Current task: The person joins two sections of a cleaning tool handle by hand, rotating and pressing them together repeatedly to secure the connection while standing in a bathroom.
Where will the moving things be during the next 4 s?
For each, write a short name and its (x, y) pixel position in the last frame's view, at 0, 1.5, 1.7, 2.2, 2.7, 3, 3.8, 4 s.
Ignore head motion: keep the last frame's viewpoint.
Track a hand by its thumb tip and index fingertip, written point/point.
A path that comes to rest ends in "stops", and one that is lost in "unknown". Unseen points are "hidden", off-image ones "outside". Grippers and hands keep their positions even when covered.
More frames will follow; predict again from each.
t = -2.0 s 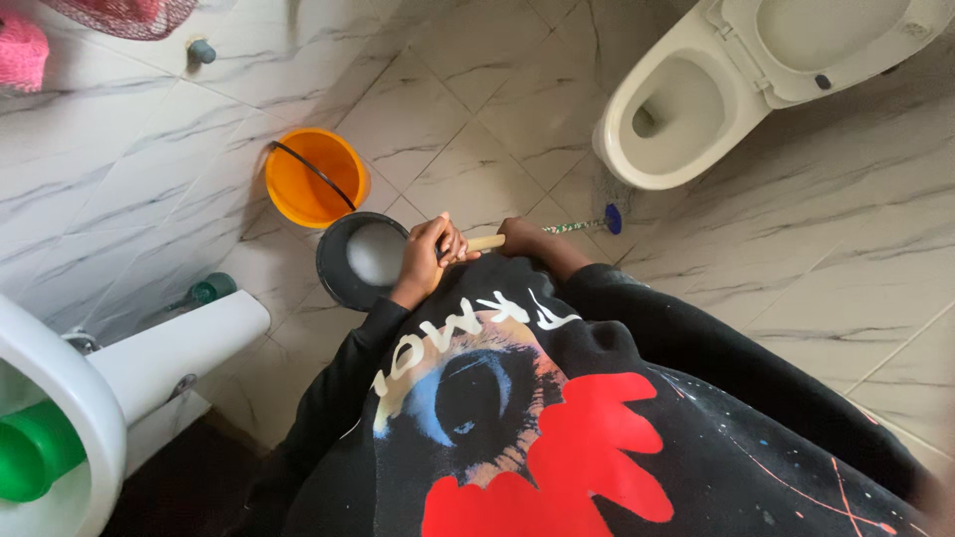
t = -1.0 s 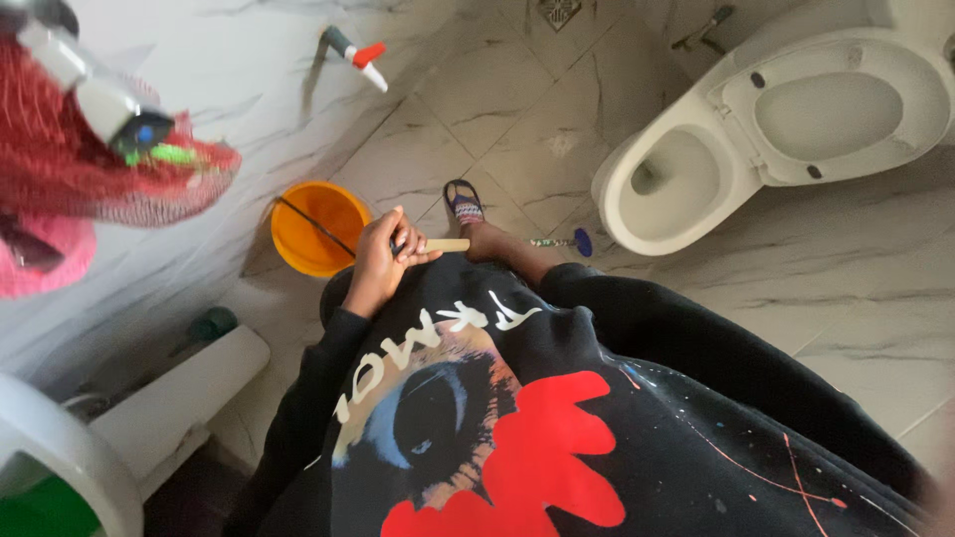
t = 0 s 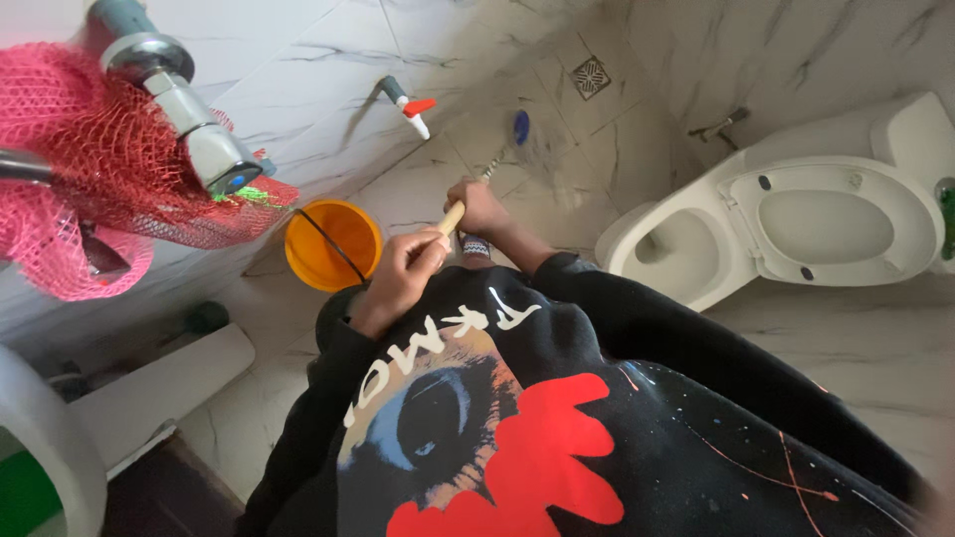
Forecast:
wooden-handled mop with blue head: (486, 175) (412, 179) (412, 185) (424, 213) (457, 236) (478, 239) (435, 284) (419, 295)
left hand: (443, 243)/(444, 260) (392, 247)/(395, 259) (393, 251)/(392, 266) (415, 283)/(411, 291) (417, 292)/(409, 321) (434, 296)/(430, 318) (394, 380)/(396, 374) (388, 391)/(390, 385)
right hand: (446, 209)/(454, 207) (393, 224)/(405, 221) (398, 228)/(406, 224) (417, 254)/(423, 246) (437, 263)/(443, 256) (457, 266)/(460, 257) (414, 311)/(420, 303) (404, 318)/(411, 310)

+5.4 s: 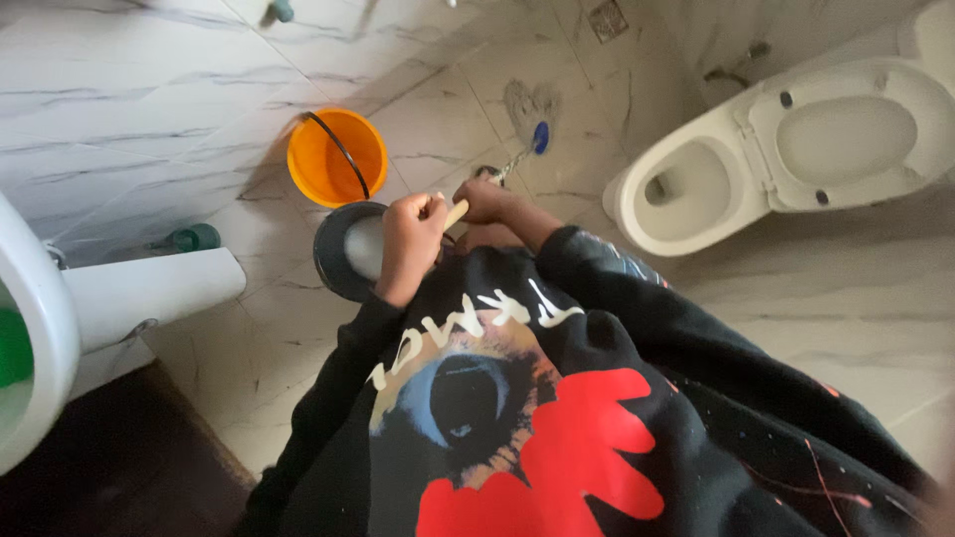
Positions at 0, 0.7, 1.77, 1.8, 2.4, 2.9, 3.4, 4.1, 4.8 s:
wooden-handled mop with blue head: (503, 173) (592, 153) (588, 141) (592, 140) (599, 172) (595, 180) (609, 168) (604, 169) (604, 180)
left hand: (443, 195)/(433, 218) (549, 156)/(531, 177) (595, 167)/(568, 191) (597, 166)/(569, 193) (606, 194)/(584, 219) (587, 190)/(570, 220) (576, 167)/(565, 200) (559, 177)/(547, 209) (557, 194)/(549, 222)
right hand: (460, 218)/(464, 211) (533, 193)/(541, 190) (518, 202)/(525, 200) (520, 203)/(526, 201) (542, 237)/(539, 229) (534, 239)/(537, 227) (555, 208)/(552, 206) (553, 213)/(550, 207) (551, 221)/(550, 217)

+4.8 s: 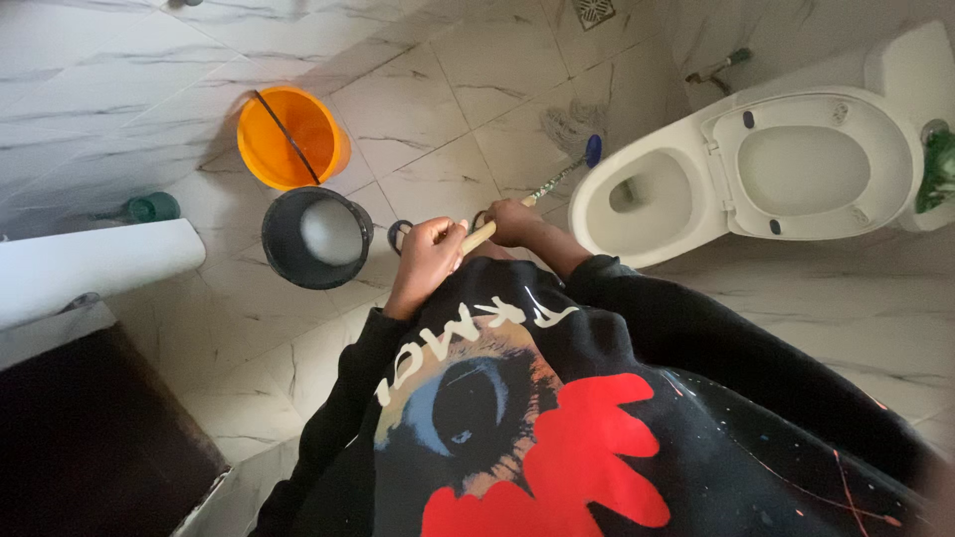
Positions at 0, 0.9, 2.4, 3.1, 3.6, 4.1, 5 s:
wooden-handled mop with blue head: (533, 197) (458, 208) (344, 247) (360, 248) (397, 234) (419, 227) (417, 220)
left hand: (466, 221)/(457, 250) (426, 269)/(414, 290) (325, 341)/(324, 328) (346, 317)/(342, 309) (382, 292)/(369, 288) (385, 265)/(372, 273) (390, 273)/(377, 283)
right hand: (489, 231)/(490, 226) (423, 254)/(429, 240) (329, 264)/(355, 276) (343, 277)/(358, 273) (372, 248)/(376, 249) (377, 256)/(388, 246) (404, 245)/(413, 238)

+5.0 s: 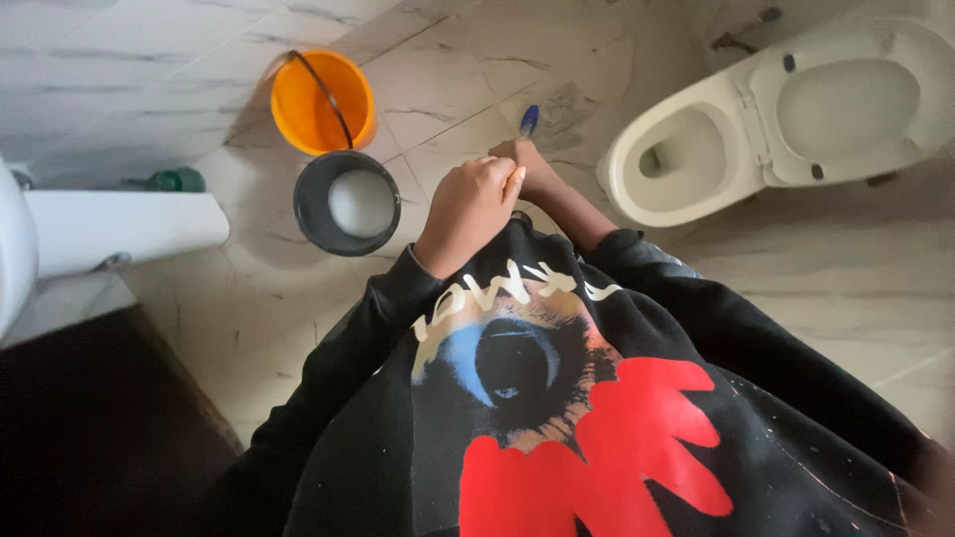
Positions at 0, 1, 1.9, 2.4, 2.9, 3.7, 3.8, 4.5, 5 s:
wooden-handled mop with blue head: (522, 137) (554, 208) (683, 255) (652, 225) (654, 160) outside (681, 7) (620, 78) (611, 134)
left hand: (522, 170)/(502, 184) (510, 205)/(497, 213) (642, 234)/(645, 238) (583, 196)/(585, 173) (624, 127)/(628, 121) (759, 85)/(763, 67) (738, 95)/(731, 81) (680, 163)/(669, 125) (598, 198)/(597, 185)
right hand: (488, 180)/(497, 173) (498, 223)/(510, 218) (612, 237)/(618, 239) (573, 224)/(575, 222) (571, 154)/(577, 156) (604, 58)/(624, 68) (603, 67)/(623, 71) (617, 105)/(624, 105) (594, 149)/(606, 151)

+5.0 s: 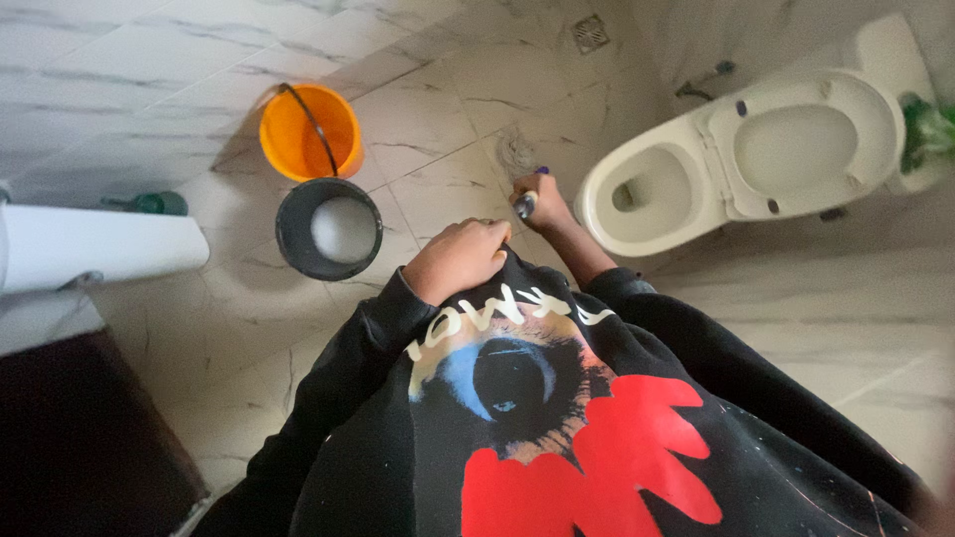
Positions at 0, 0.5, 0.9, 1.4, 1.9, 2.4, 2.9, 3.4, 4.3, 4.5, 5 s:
wooden-handled mop with blue head: (530, 185) (521, 223) (534, 242) (548, 253) (566, 265) (563, 249) (571, 172) (579, 124) (466, 166) (457, 160) (547, 106)
left hand: (500, 249)/(500, 237) (509, 276)/(511, 240) (497, 250)/(489, 249) (486, 244)/(487, 222) (487, 251)/(491, 256) (485, 200)/(493, 201) (518, 183)/(535, 172) (535, 127)/(553, 125) (388, 201)/(403, 212) (383, 195)/(398, 200) (489, 114)/(505, 117)
right hand: (514, 198)/(526, 201) (499, 246)/(502, 241) (484, 257)/(497, 254) (502, 254)/(504, 253) (508, 268)/(514, 266) (480, 237)/(493, 242) (492, 197)/(493, 194) (513, 135)/(519, 130) (416, 214)/(425, 194) (413, 198)/(418, 188) (481, 139)/(489, 131)

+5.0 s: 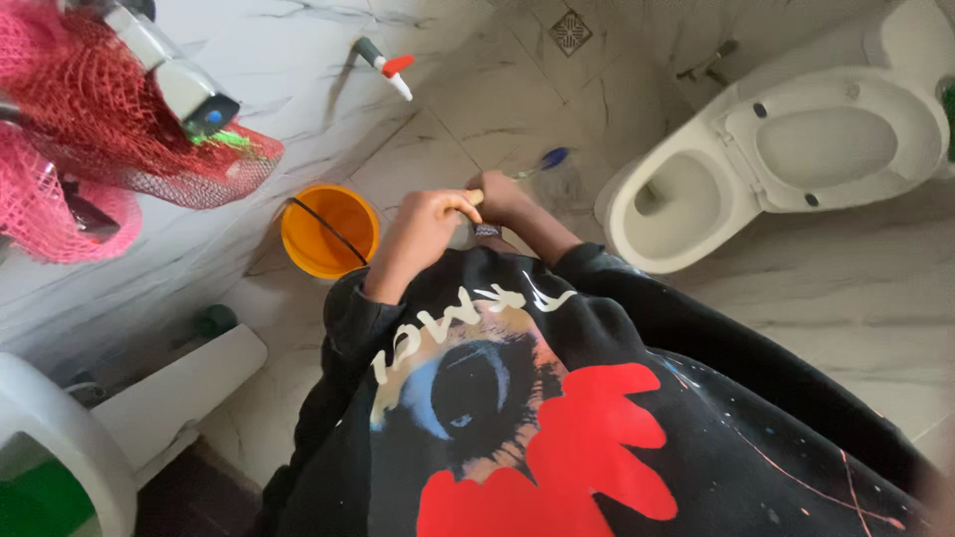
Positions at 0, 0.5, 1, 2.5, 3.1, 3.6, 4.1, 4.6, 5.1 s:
wooden-handled mop with blue head: (518, 176) (504, 150) (509, 73) (463, 184) (438, 221) (447, 220) (473, 224) (434, 237) (422, 241)
left hand: (455, 216)/(472, 215) (447, 201)/(467, 204) (486, 138)/(506, 138) (413, 258)/(426, 260) (393, 309)/(404, 316) (418, 298)/(428, 305) (421, 290)/(437, 288) (383, 308)/(394, 318) (395, 296)/(411, 296)
right hand: (464, 213)/(470, 202) (457, 196)/(456, 193) (473, 137)/(473, 128) (439, 231)/(443, 219) (404, 253)/(414, 252) (419, 264)/(428, 256) (444, 262)/(448, 254) (405, 267)/(417, 266) (403, 266)/(419, 267)

